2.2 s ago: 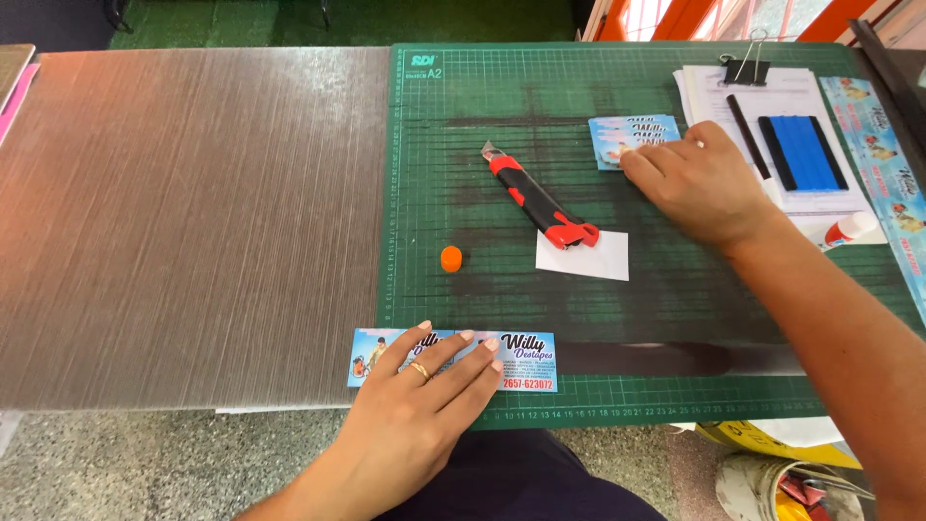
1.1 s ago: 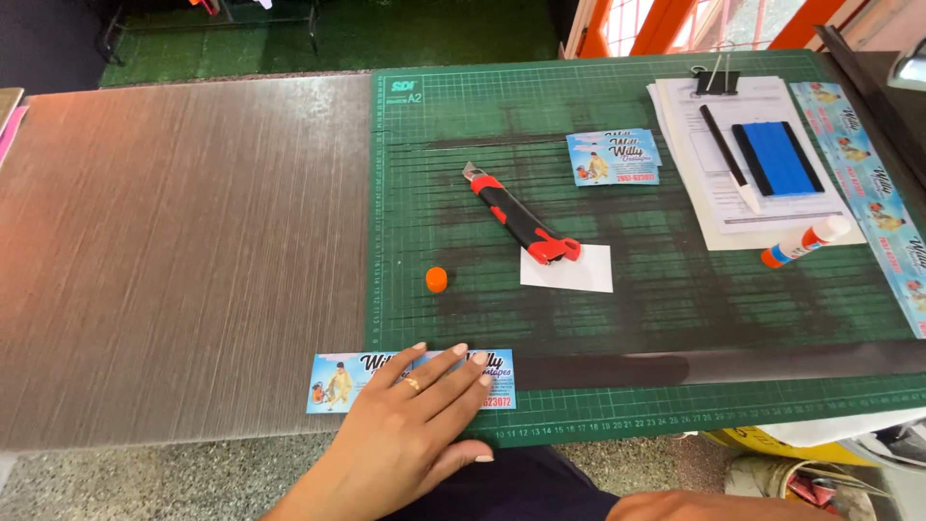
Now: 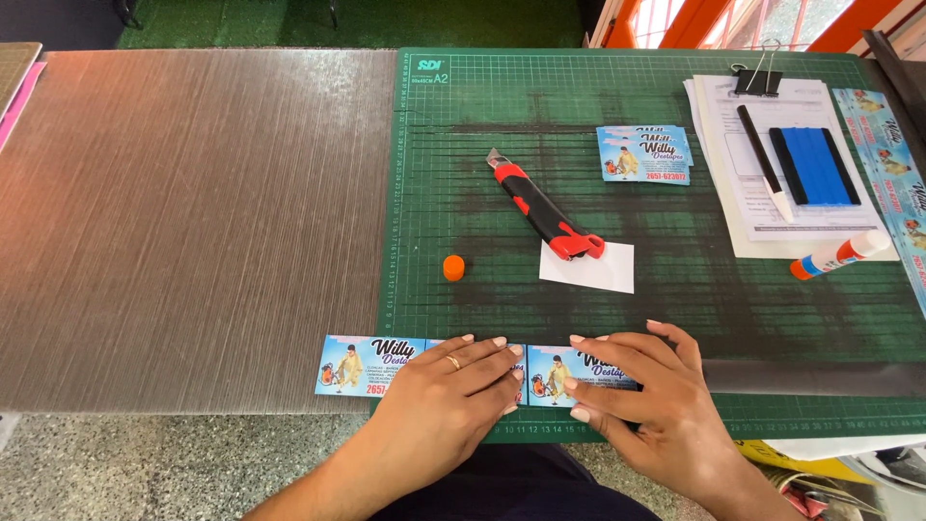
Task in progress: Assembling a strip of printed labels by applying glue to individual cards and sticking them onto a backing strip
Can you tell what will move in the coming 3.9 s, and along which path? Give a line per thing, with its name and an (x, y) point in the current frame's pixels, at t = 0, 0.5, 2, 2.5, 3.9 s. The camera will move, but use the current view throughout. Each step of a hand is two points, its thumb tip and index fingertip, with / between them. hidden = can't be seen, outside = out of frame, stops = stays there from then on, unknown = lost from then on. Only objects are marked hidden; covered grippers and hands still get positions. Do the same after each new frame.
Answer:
red and white glue stick: (839, 255) (839, 255) (839, 255) (839, 255) (800, 285)
long black backing strip with cards attached: (689, 375) (689, 375) (689, 375) (689, 375) (624, 371)
blue printed card with white back: (582, 376) (579, 375) (578, 376) (582, 377) (509, 375)
left hand: (515, 401)/(519, 384) (516, 398)/(519, 382) (513, 398)/(519, 382) (545, 465)/(525, 377) (532, 481)/(522, 392)
right hand: (577, 407)/(566, 398) (577, 404)/(563, 397) (575, 404)/(564, 398) (497, 503)/(518, 362) (782, 301)/(782, 264)

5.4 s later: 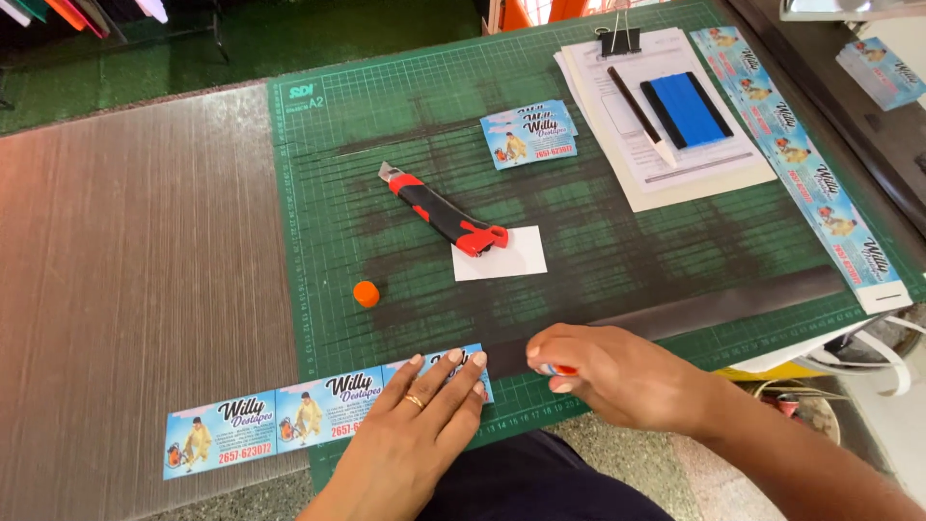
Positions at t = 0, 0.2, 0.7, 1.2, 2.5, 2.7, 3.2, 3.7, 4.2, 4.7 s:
red and white glue stick: (553, 366) (626, 346) (634, 328) (608, 324) (672, 335) (725, 312) (793, 290) (727, 293) (643, 312) (659, 313)
left hand: (450, 418)/(480, 396) (446, 418)/(477, 399) (446, 419)/(479, 394) (456, 413)/(480, 394) (467, 419)/(478, 391) (474, 420)/(479, 389) (487, 394)/(482, 390) (484, 393)/(477, 394) (479, 394)/(475, 393) (477, 396)/(472, 391)
right hand: (561, 375)/(550, 368) (622, 351)/(610, 360) (624, 331)/(609, 314) (612, 329)/(598, 310) (666, 333)/(654, 330) (707, 310)/(693, 297) (766, 293)/(756, 280) (690, 297)/(687, 293) (647, 302)/(637, 292) (653, 299)/(646, 289)

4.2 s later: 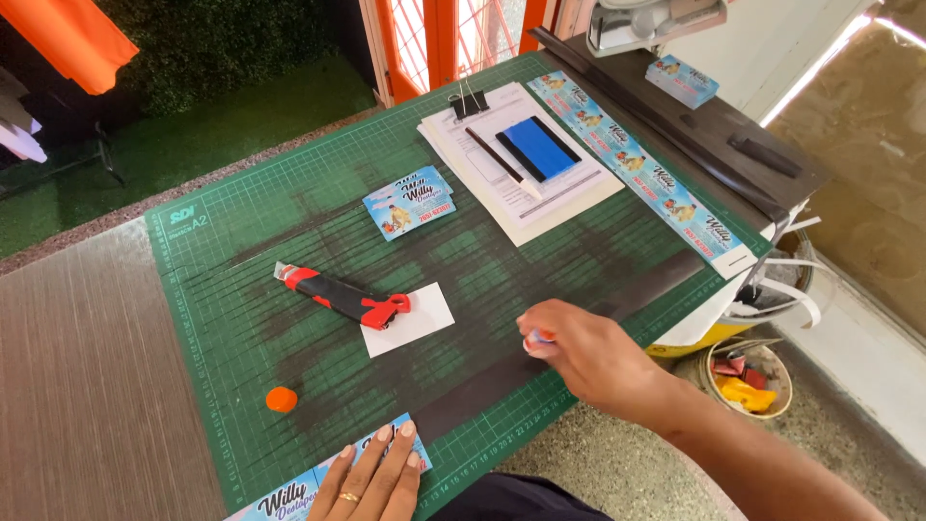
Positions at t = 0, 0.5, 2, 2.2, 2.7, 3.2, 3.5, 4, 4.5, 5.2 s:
red and white glue stick: (538, 340) (548, 336) (600, 322) (674, 282) (583, 308) (636, 276) (652, 278) (654, 297) (698, 265) (648, 260)
right hand: (546, 327)/(539, 319) (552, 322)/(548, 312) (610, 317)/(606, 298) (672, 289)/(664, 268) (599, 296)/(585, 285) (640, 276)/(633, 265) (653, 284)/(646, 272) (668, 293)/(659, 280) (704, 266)/(695, 252) (647, 262)/(642, 246)

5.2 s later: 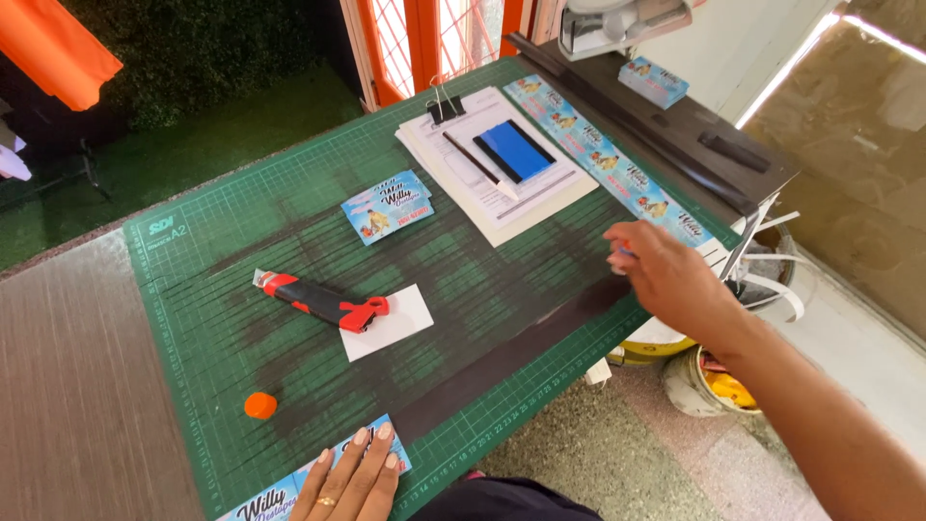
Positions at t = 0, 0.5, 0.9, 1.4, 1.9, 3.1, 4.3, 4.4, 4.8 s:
red and white glue stick: (624, 256) (781, 167) (585, 203) (563, 217) stops
red and black utility knife: (320, 302) (320, 302) (320, 302) (309, 301) (264, 281) stops
long black backing strip with cards attached: (443, 398) (443, 398) (388, 428) stops
blue printed card with white back: (357, 466) (357, 466) (285, 500) (274, 504) stops
blue printed card with white back: (386, 323) (386, 323) (386, 323) (386, 323) (386, 325) (429, 509) (357, 452) stops
left hand: (397, 465)/(391, 461) (391, 467)/(385, 464) outside/(325, 498) (346, 359)/(367, 333) (320, 325)/(331, 283) outside (292, 507)/(289, 494) stops
right hand: (618, 257)/(613, 241) (752, 172)/(779, 182) (578, 215)/(573, 194) (565, 222)/(599, 168) (412, 332)/(385, 285) (489, 454)/(452, 422) (372, 476)/(362, 474) stops

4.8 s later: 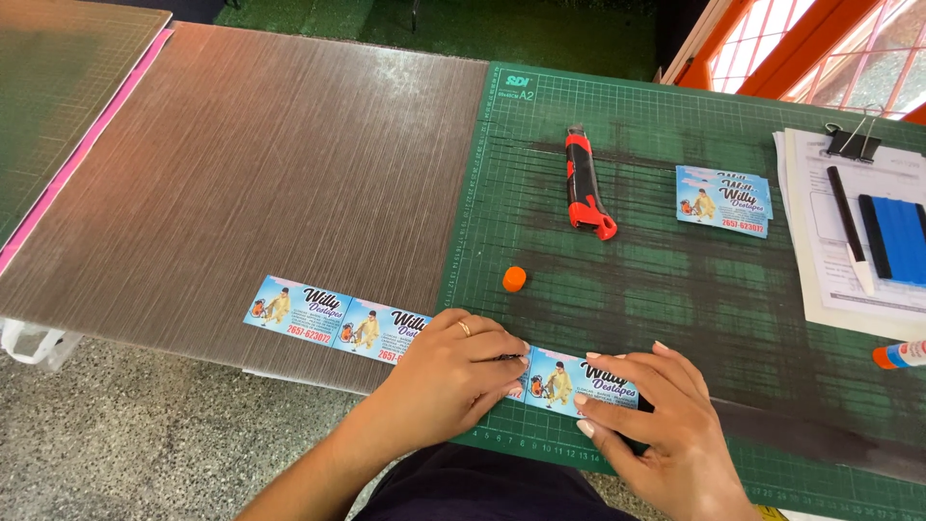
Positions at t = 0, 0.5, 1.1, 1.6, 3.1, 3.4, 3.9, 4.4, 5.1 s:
long black backing strip with cards attached: (596, 385) (596, 385) (596, 385) (596, 385) (591, 388) (597, 389) (595, 395) (560, 377) (553, 373)
blue printed card with white back: (476, 359) (476, 359) (476, 359) (476, 359) (486, 362) (488, 362) (486, 366) (456, 351) (449, 345)
blue printed card with white back: (582, 386) (581, 386) (581, 386) (581, 386) (584, 389) (587, 389) (587, 393) (551, 375) (543, 371)
blue printed card with white back: (722, 203) (722, 203) (722, 203) (722, 203) (722, 203) (722, 203) (723, 204) (766, 220) (679, 431)
left hand: (521, 384)/(524, 371) (519, 379)/(527, 372) (518, 377)/(532, 375) (518, 376)/(532, 380) (521, 381)/(548, 376) (522, 384)/(550, 375) (511, 375)/(547, 381) (474, 365)/(513, 366) (578, 464)/(588, 396)
right hand: (586, 419)/(579, 413) (584, 418)/(580, 413) (586, 418)/(578, 413) (586, 417)/(579, 414) (546, 492)/(588, 382) (564, 479)/(597, 370) (731, 235)/(725, 202) (770, 221)/(754, 220) (697, 478)/(669, 456)

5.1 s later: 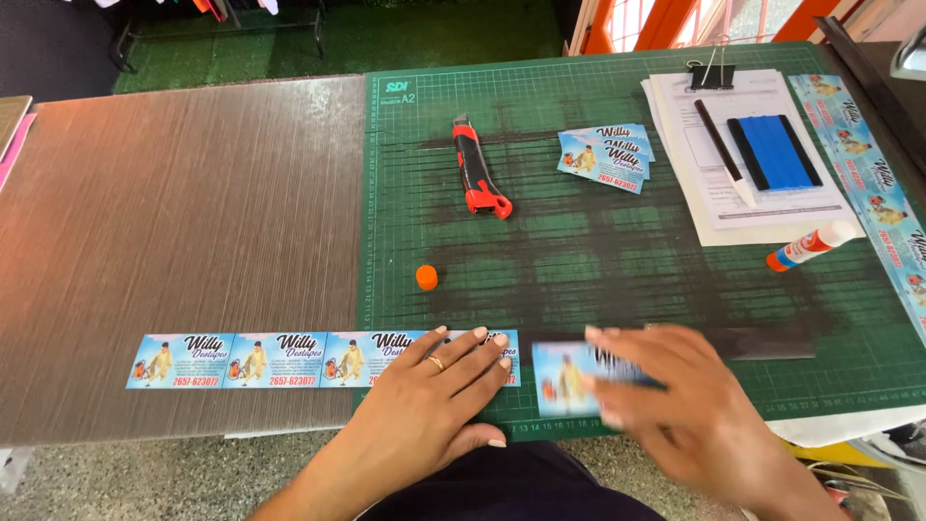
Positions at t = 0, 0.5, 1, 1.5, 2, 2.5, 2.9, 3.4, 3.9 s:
blue printed card with white back: (590, 379) (570, 351) stops
left hand: (510, 436)/(510, 369) (511, 420)/(509, 370) stops
right hand: (613, 418)/(584, 405) (585, 376)/(563, 370) stops

